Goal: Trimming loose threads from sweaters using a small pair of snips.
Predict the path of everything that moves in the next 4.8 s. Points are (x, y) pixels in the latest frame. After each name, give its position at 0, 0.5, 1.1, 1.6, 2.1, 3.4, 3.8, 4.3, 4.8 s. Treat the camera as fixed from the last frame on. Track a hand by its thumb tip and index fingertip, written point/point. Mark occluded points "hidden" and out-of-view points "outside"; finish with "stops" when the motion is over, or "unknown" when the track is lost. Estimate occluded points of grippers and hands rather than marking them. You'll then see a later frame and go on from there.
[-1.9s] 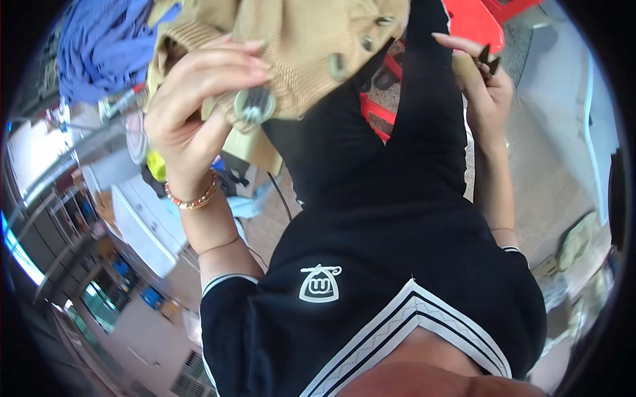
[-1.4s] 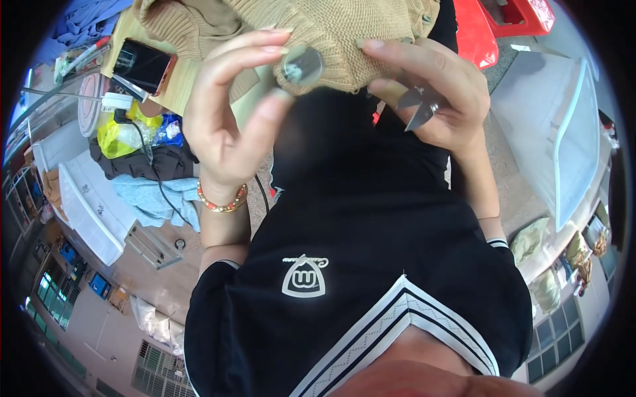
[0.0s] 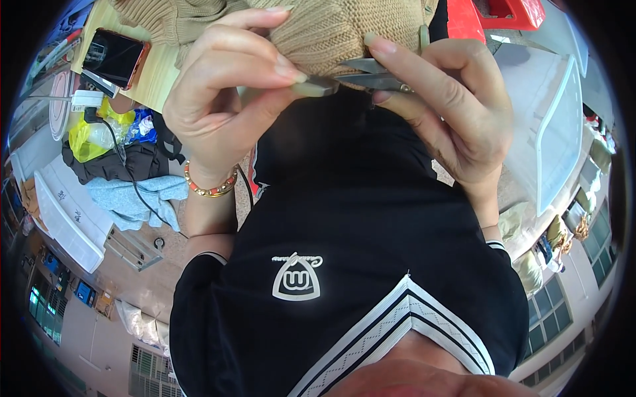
tan knitted sweater with buttons: (323, 30) (320, 28) (322, 28) (298, 28) outside (352, 32) (376, 17) (352, 8) (351, 8)
small metal thread snips: (388, 79) (376, 79) (359, 76) (472, 53) (444, 73) (448, 72) (453, 96) (428, 37) (433, 47)
left hand: (302, 93)/(275, 77) (294, 90)/(278, 72) (293, 87)/(273, 70) (200, 87)/(179, 77) (269, 33)/(261, 7) (325, 60)/(354, 19) (343, 61)/(364, 40) (343, 58)/(357, 40) (343, 46)/(352, 28)
right hand: (394, 104)/(384, 46) (389, 102)/(375, 48) (381, 100)/(361, 49) (452, 72)/(465, 27) (414, 91)/(430, 37) (391, 82)/(386, 45) (404, 114)/(395, 68) (419, 65)/outside (432, 77)/(413, 10)

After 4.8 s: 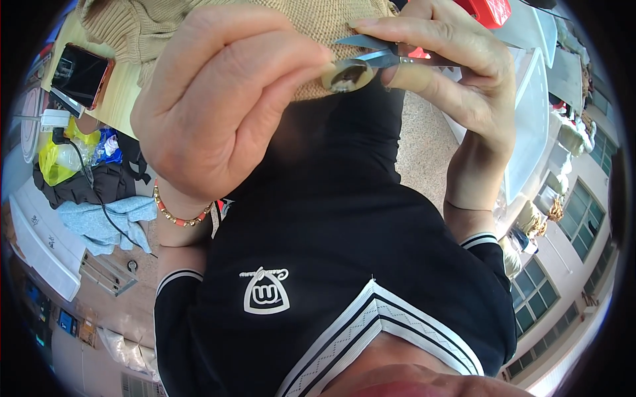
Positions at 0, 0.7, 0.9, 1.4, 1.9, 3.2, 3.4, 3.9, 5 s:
tan knitted sweater with buttons: (310, 20) (319, 14) (321, 13) (326, 9) (322, 8) (315, 8) (309, 8) (312, 5) outside
small metal thread snips: (393, 55) (403, 54) (406, 53) (399, 60) (413, 52) (404, 51) (398, 55) (395, 59) (395, 36)
left hand: (301, 59)/(310, 41) (303, 45)/(314, 25) (298, 45)/(309, 25) (296, 42)/(312, 23) (294, 39)/(302, 24) (286, 47)/(298, 29) (284, 41)/(295, 24) (286, 31)/(298, 16) (276, 29)/(292, 12)
right hand: (391, 85)/(373, 19) (391, 81)/(377, 15) (395, 81)/(382, 13) (401, 91)/(377, 21) (399, 81)/(386, 12) (401, 79)/(383, 15) (400, 86)/(378, 21) (390, 88)/(369, 22) (385, 64)/(367, 6)

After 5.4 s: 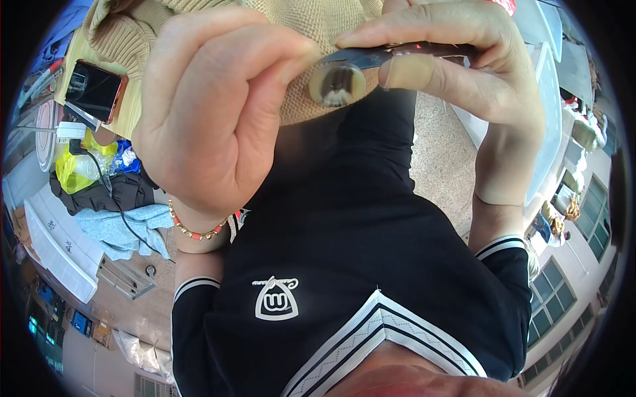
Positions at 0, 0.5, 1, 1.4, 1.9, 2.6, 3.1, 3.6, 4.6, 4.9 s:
tan knitted sweater with buttons: (300, 18) (301, 16) (306, 19) (284, 37) (290, 47) (287, 52) (295, 52) stops
small metal thread snips: (390, 53) (396, 42) (397, 38) (425, 53) (396, 110) (409, 77) (411, 79) (397, 88) (384, 84) (383, 86)
left hand: (282, 51)/(288, 35) (278, 50)/(282, 32) (285, 52)/(293, 39) (294, 101)/(278, 65) (305, 104)/(308, 89) (311, 110)/(311, 100) (312, 109)/(309, 96) (312, 108)/(308, 100) stops
right hand: (390, 85)/(360, 25) (391, 79)/(361, 20) (396, 73)/(362, 17) (388, 91)/(372, 24) (372, 110)/(363, 83) (404, 108)/(388, 43) (402, 108)/(389, 50) (389, 117)/(375, 52) (402, 103)/(375, 56) (399, 103)/(376, 59)

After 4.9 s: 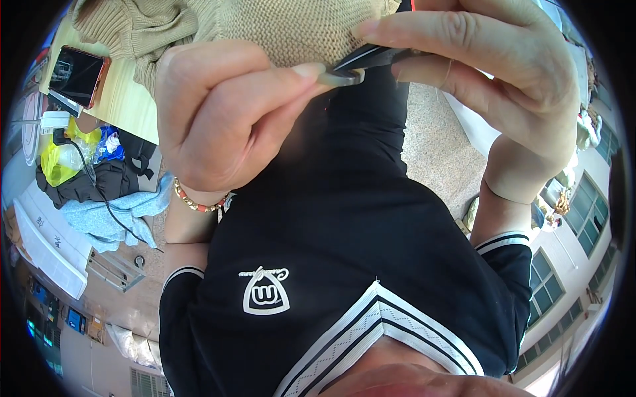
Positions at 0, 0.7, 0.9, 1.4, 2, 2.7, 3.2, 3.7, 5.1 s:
tan knitted sweater with buttons: (283, 25) (279, 20) (275, 10) (274, 15) (267, 33) (262, 27) (257, 27) (252, 26) (227, 22)
small metal thread snips: (383, 53) (435, 21) (444, 21) (416, 11) (386, 27) (381, 64) (352, 67) (306, 72) (240, 77)
left hand: (299, 81)/(301, 69) (308, 78)/(306, 69) (287, 75)/(289, 53) (212, 95)/(203, 78) (166, 77)/(165, 54) (233, 53)/(226, 48) (214, 63)/(205, 51) (196, 64)/(193, 45) (189, 66)/(183, 52)
right hand: (400, 72)/(376, 23) (416, 44)/outside (469, 69)/(485, 21) (414, 28)/outside (395, 46)/(380, 17) (355, 95)/(359, 38) (336, 93)/(326, 29) (343, 90)/(323, 40) (403, 117)/outside

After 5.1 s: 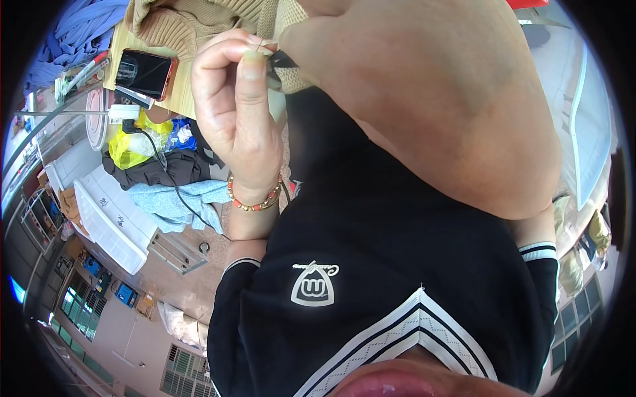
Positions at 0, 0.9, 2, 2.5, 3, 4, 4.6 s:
tan knitted sweater with buttons: (283, 25) (314, 28) (309, 36) (311, 42) (338, 33) (297, 34) (305, 37)
small metal thread snips: (282, 60) hidden (414, 52) (351, 11) (379, 1) (354, 51) (356, 65)
left hand: (252, 62)/(245, 51) (338, 81)/(288, 21) (273, 66)/(268, 39) (258, 61)/(248, 32) (271, 64)/(262, 15) (324, 86)/(273, 66) (334, 87)/(283, 78)
right hand: (412, 78)/outside (522, 1)/outside (406, 77)/(380, 25) (371, 40)/outside (365, 31)/outside (361, 86)/(338, 21) (386, 86)/(328, 35)

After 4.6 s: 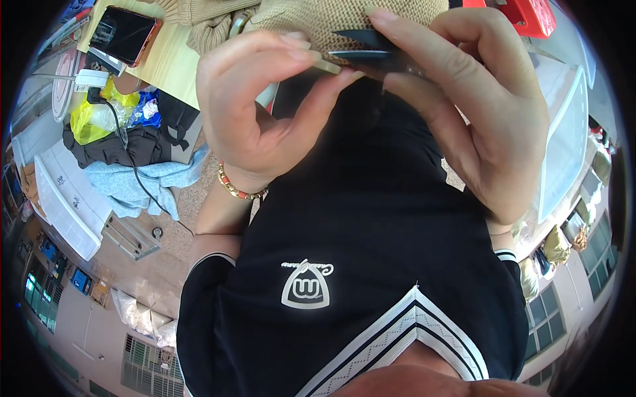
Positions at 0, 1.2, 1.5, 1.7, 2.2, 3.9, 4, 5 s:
tan knitted sweater with buttons: (313, 18) (323, 22) (323, 20) (322, 21) (332, 26) (325, 43) (324, 43) (391, 5)
small metal thread snips: (390, 58) (369, 63) (359, 61) (350, 62) (400, 57) (356, 31) (356, 31) (473, 67)
left hand: (344, 75)/(303, 51) (343, 79)/(297, 57) (340, 78)/(301, 59) (341, 79)/(297, 59) (322, 57)/(275, 18) (293, 34)/(296, 15) (291, 34)/(295, 15) (348, 46)/(352, 2)
right hand: (408, 86)/(376, 19) (402, 100)/(361, 40) (398, 96)/(351, 35) (394, 96)/(347, 38) (392, 103)/(385, 26) (370, 17)/(419, 18) (370, 20)/(416, 20) (452, 84)/(464, 33)

